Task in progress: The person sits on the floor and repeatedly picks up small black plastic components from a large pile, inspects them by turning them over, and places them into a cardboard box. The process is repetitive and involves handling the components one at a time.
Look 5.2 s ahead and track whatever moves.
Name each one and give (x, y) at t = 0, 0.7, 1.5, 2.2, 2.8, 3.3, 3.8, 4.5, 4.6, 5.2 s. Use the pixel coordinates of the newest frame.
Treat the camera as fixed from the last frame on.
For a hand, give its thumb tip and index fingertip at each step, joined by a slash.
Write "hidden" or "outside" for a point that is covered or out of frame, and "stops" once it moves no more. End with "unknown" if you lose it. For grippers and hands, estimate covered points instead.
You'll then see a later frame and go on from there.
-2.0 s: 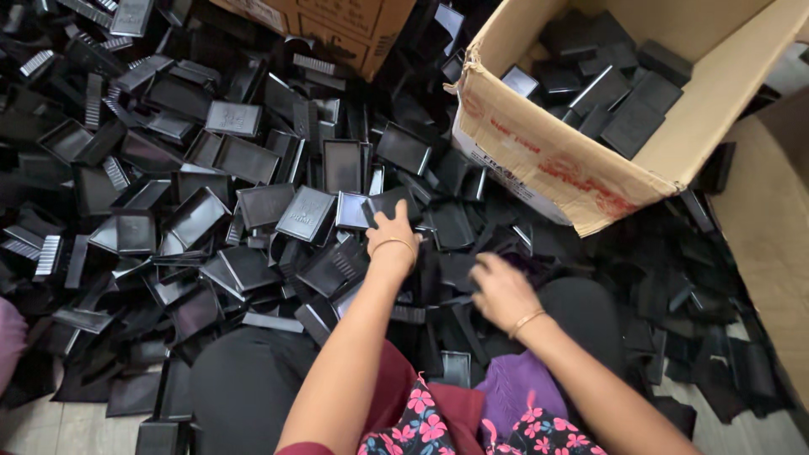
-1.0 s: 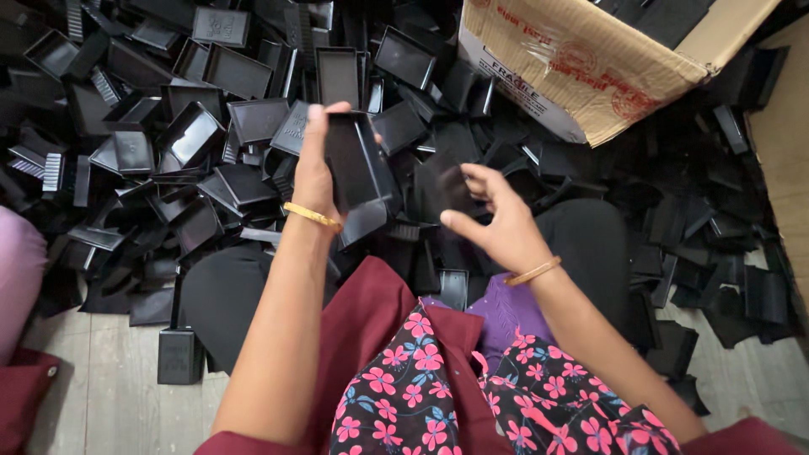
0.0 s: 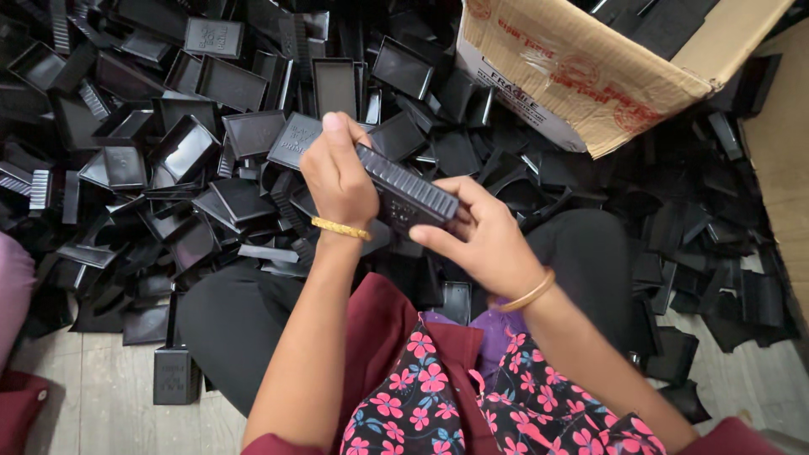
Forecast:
black plastic case half: hidden (398, 241) (380, 194) (389, 199) hidden hidden hidden hidden hidden hidden
black plastic case half: hidden hidden (404, 184) (392, 203) hidden hidden hidden hidden hidden hidden
black plastic case half: hidden hidden hidden hidden (361, 184) (339, 185) (355, 186) (359, 195) (363, 190) (362, 198)
black plastic case half: hidden hidden hidden (410, 140) (400, 141) (367, 170) (364, 175) (364, 192) (370, 187) (363, 197)
left hand: (330, 118)/(364, 150) (388, 237)/(381, 229) (327, 151)/(371, 145) (358, 135)/(354, 165) (345, 174)/(336, 157) (315, 155)/(343, 138) (326, 154)/(353, 137) (326, 161)/(357, 151) (329, 164)/(356, 153) (318, 145)/(333, 163)
right hand: (422, 224)/(422, 198) (411, 260)/(402, 223) (404, 221)/(418, 173) (392, 217)/(411, 215) (402, 156)/(420, 128) (388, 183)/(390, 163) (366, 203)/(383, 163) (364, 221)/(373, 184) (362, 223)/(377, 186) (376, 212)/(399, 200)

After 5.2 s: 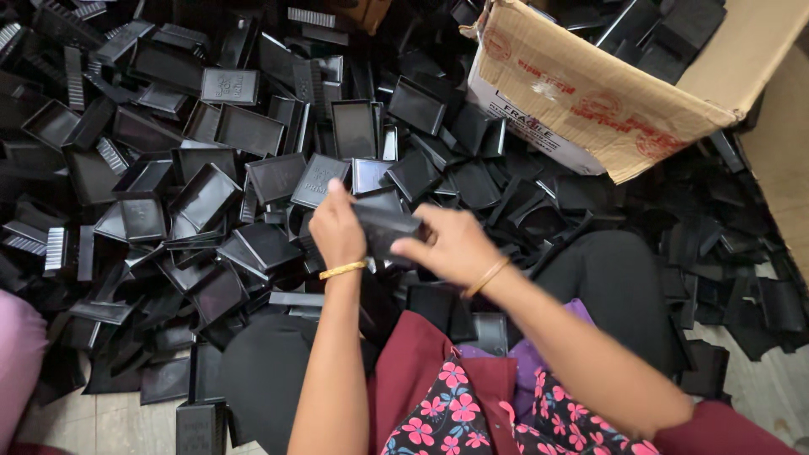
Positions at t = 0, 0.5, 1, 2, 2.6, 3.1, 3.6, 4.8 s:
black plastic case half: (320, 181) (326, 178) (332, 210) (395, 241) (526, 44) hidden hidden hidden
black plastic case half: (413, 176) (413, 176) (409, 180) (402, 241) (528, 46) hidden hidden hidden
black plastic case half: hidden hidden hidden (317, 241) (307, 230) (288, 189) (342, 210) (393, 249)
black plastic case half: hidden hidden hidden hidden (400, 233) (399, 231) (415, 186) (400, 252)
left hand: (337, 184)/(350, 199) (347, 193)/(318, 147) (288, 184)/(313, 170) (370, 198)/(378, 205) (337, 225)/(299, 214) (299, 212)/(249, 182) (332, 204)/(327, 177) (370, 201)/(367, 218)
right hand: (399, 247)/(420, 232) (382, 243)/(365, 198) (416, 197)/(419, 166) (395, 229)/(384, 233) (529, 99)/(511, 98) (372, 293)/(364, 255) (434, 189)/(434, 165) (398, 236)/(389, 242)

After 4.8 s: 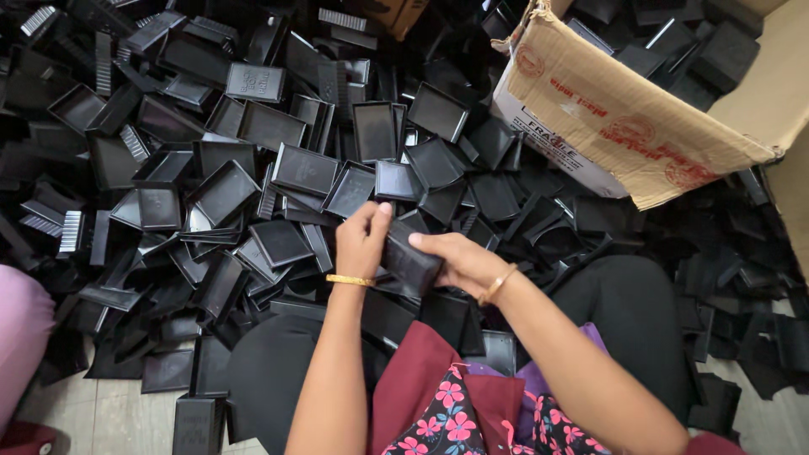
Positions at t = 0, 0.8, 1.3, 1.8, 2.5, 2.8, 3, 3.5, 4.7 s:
black plastic case half: (350, 191) (360, 199) (380, 212) (368, 223) (394, 240) (399, 237) (407, 259) (499, 120) hidden
black plastic case half: hidden hidden hidden (427, 210) (415, 233) (408, 238) (414, 262) (502, 123) hidden
left hand: (386, 205)/(382, 222) (381, 223)/(379, 203) (372, 217)/(356, 192) (326, 194)/(370, 186) (374, 205)/(397, 193) (379, 209)/(401, 195) (382, 204)/(396, 214) (381, 217)/(392, 209) (380, 204)/(408, 193)
right hand: (413, 244)/(402, 248) (451, 236)/(465, 198) (437, 233)/(441, 228) (441, 203)/(448, 188) (406, 255)/(430, 212) (405, 261)/(426, 215) (416, 250)/(406, 250) (542, 142)/(529, 145) (413, 256)/(430, 210)

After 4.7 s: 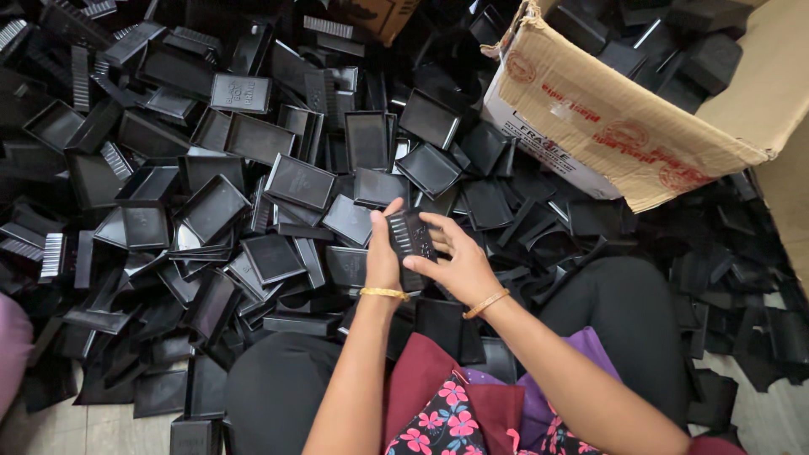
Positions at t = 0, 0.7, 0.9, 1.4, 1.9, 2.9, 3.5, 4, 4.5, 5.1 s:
black plastic case: (411, 246) (427, 232) (649, 33) hidden hidden hidden hidden hidden hidden hidden
black plastic case half: hidden hidden hidden (379, 250) (401, 260) (411, 266) hidden hidden hidden hidden
black plastic case half: hidden hidden hidden (448, 240) (437, 245) (415, 269) hidden hidden hidden hidden
black plastic case half: hidden hidden hidden hidden hidden hidden hidden (335, 186) (403, 256) (414, 259)
black plastic case half: hidden hidden hidden hidden hidden hidden hidden (464, 243) (427, 238) (418, 263)
left hand: (373, 212)/(401, 200) (399, 225)/(390, 240) (427, 317)/(421, 293) (368, 243)/(342, 213) (380, 224)/(389, 212) (384, 213)/(371, 240) (274, 213)/(244, 202) (339, 203)/(306, 147) (369, 216)/(400, 212) (365, 211)/(382, 228)
right hand: (409, 265)/(424, 217) (449, 237)/(455, 226) (612, 136)/(574, 125) (457, 240)/(472, 230) (430, 275)/(442, 228) (422, 278)/(425, 266) (517, 223)/(514, 220) (460, 267)/(449, 226) (425, 273)/(446, 244) (431, 278)/(433, 267)

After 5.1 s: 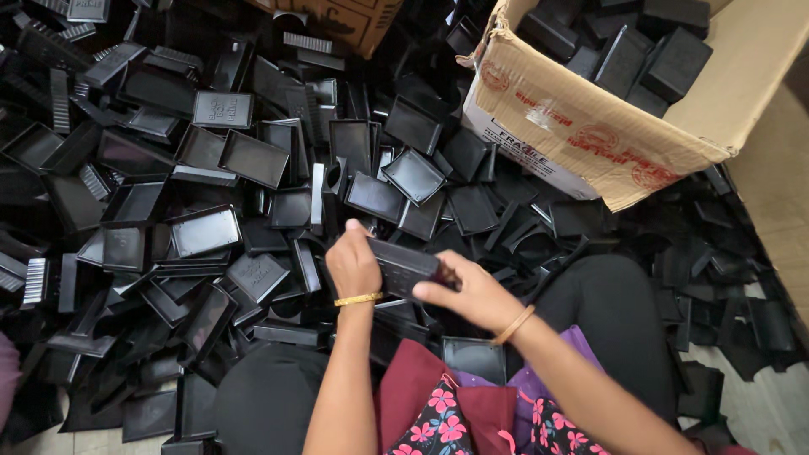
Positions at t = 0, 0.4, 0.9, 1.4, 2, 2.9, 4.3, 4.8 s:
black plastic case half: (402, 267) (466, 156) hidden hidden hidden hidden hidden hidden
black plastic case half: (406, 270) (470, 160) hidden hidden hidden hidden hidden hidden
black plastic case half: hidden hidden (385, 256) (368, 242) (398, 260) (416, 261) hidden hidden
black plastic case half: hidden hidden (446, 249) (465, 233) (420, 257) (419, 264) hidden hidden
left hand: (351, 221)/(369, 237) (381, 234)/(378, 235) (395, 266)/(389, 247) (337, 229)/(351, 212) (377, 225)/(399, 212) (390, 219)/(378, 242) (400, 225)/(426, 221) (380, 219)/(406, 205)
right hand: (419, 285)/(422, 273) (491, 180)/(500, 185) (432, 277)/(438, 259) (471, 233)/(482, 216) (412, 270)/(429, 238) (420, 277)/(431, 265) (448, 234)/(440, 204) (418, 269)/(440, 226)

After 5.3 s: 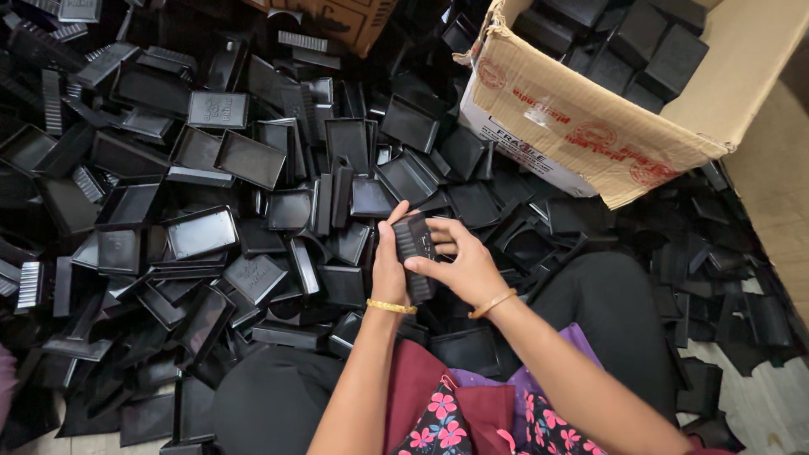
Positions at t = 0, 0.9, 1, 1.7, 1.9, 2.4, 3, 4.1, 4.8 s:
black plastic case: (416, 254) (713, 11) (683, 31) hidden hidden hidden hidden hidden hidden
black plastic case half: (324, 203) (338, 179) (337, 188) (381, 254) (383, 251) (396, 259) (426, 191) hidden hidden
black plastic case half: hidden hidden hidden (411, 234) (417, 243) (402, 258) (430, 194) hidden hidden
black plastic case half: hidden hidden hidden hidden hidden hidden hidden (380, 247) (404, 259)
black plastic case half: hidden hidden hidden hidden hidden hidden hidden (416, 242) (411, 258)
left hand: (380, 224)/(406, 205) (355, 194)/(346, 189) (346, 198)/(326, 188) (377, 232)/(381, 202) (348, 220)/(383, 206) (357, 222)/(393, 211) (361, 194)/(378, 203) (344, 218)/(388, 204) (379, 220)/(406, 211)
right hand: (411, 266)/(428, 222) (527, 184)/(512, 180) (454, 268)/(459, 251) (409, 267)/(424, 244) (413, 265)/(426, 224) (411, 273)/(405, 236) (446, 214)/(458, 209) (426, 249)/(426, 234) (413, 270)/(415, 242)

